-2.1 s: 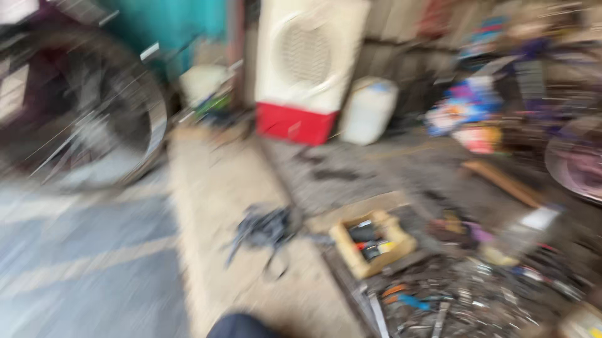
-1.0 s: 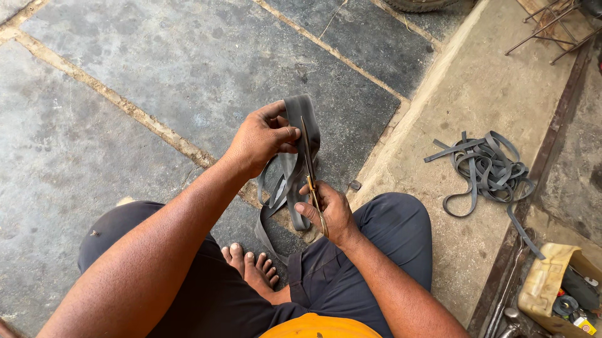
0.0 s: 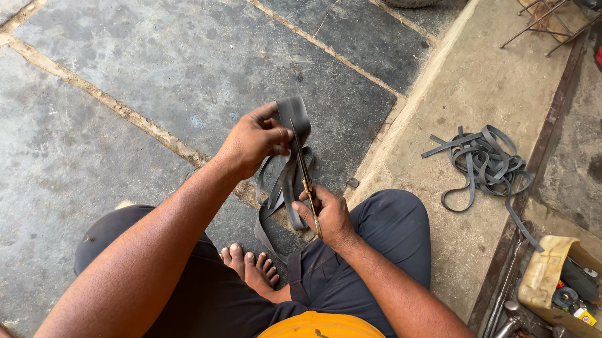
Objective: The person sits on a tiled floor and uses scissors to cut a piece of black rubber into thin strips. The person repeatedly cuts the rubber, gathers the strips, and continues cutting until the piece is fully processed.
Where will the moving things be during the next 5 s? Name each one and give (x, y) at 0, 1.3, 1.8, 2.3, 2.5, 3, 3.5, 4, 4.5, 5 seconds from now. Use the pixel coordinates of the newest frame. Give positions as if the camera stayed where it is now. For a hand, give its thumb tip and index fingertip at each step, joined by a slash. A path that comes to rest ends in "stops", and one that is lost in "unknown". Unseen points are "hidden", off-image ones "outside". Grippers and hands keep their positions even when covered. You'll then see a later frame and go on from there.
left hand: (289, 134)/(290, 107) (288, 141)/(295, 118) (285, 135)/(292, 119) (288, 141)/(292, 119) (288, 138)/(294, 120) (287, 138)/(293, 120) (286, 141)/(292, 119) (289, 148)/(293, 122) stops

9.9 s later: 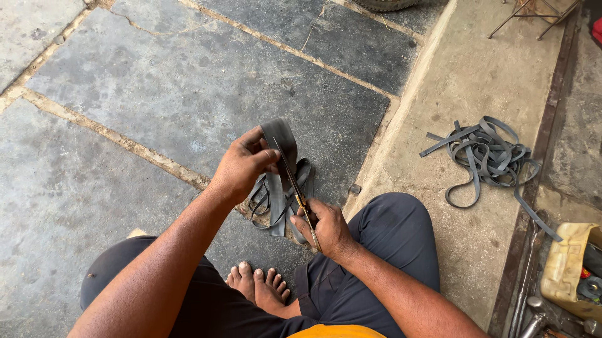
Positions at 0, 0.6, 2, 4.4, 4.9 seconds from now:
left hand: (275, 152)/(278, 131) (276, 152)/(279, 131) (271, 150)/(275, 130) (285, 158)/(281, 130) (285, 159)/(278, 130)

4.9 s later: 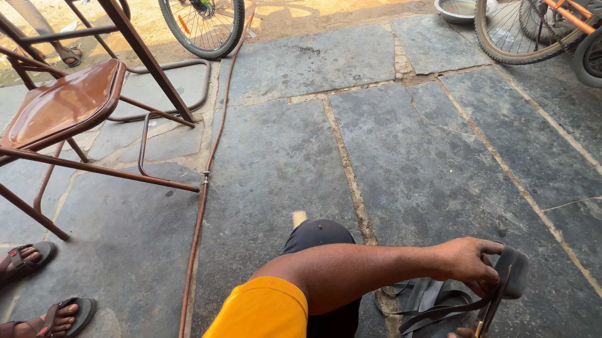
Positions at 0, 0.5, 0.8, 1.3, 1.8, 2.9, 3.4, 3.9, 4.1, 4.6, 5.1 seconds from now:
brass-handled scissors: hidden (455, 308) (458, 306) (477, 315) (474, 315) (477, 320) stops
wide black rubber piece: (510, 273) (480, 253) (483, 254) (507, 262) (500, 258) (503, 261) (507, 264) (508, 267) (506, 260) (507, 267) (508, 269)
left hand: (493, 278)/(503, 252) (474, 260)/(483, 234) (471, 256)/(480, 232) (492, 265)/(507, 245) (489, 261)/(504, 247) (491, 268)/(505, 248) (494, 271)/(509, 249) (494, 272)/(511, 254) (494, 266)/(509, 249) (493, 271)/(508, 250) (493, 273)/(510, 254)

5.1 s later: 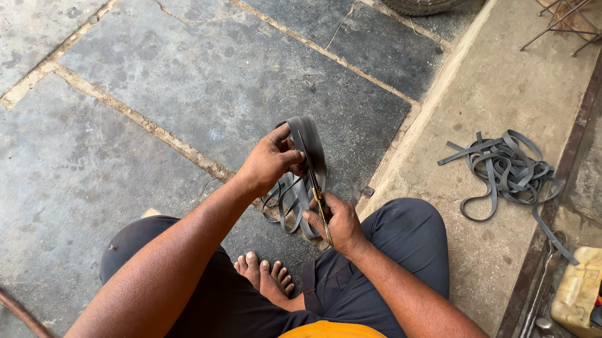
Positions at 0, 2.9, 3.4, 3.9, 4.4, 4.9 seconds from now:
wide black rubber piece: (308, 142) (327, 130) (329, 128) (339, 133) (302, 135) (310, 128)
left hand: (300, 155)/(303, 127) (331, 149)/(324, 123) (331, 137)/(326, 110) (334, 147)/(324, 120) (297, 147)/(295, 123) (301, 135)/(305, 117)

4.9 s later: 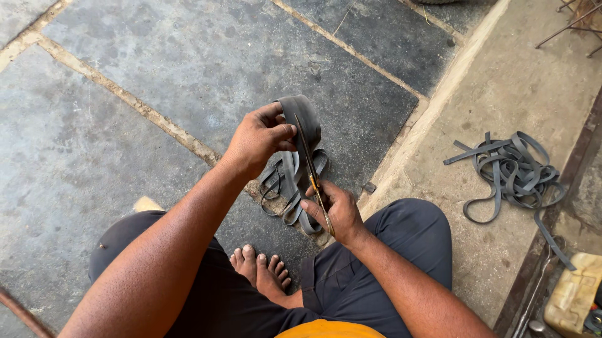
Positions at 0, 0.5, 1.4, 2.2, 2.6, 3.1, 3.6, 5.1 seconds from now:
left hand: (292, 128)/(298, 109) (294, 133)/(296, 108) (300, 142)/(302, 113) (292, 139)/(296, 116) (297, 144)/(300, 122) (294, 141)/(298, 118) (294, 139)/(298, 116) (296, 138)/(295, 128)

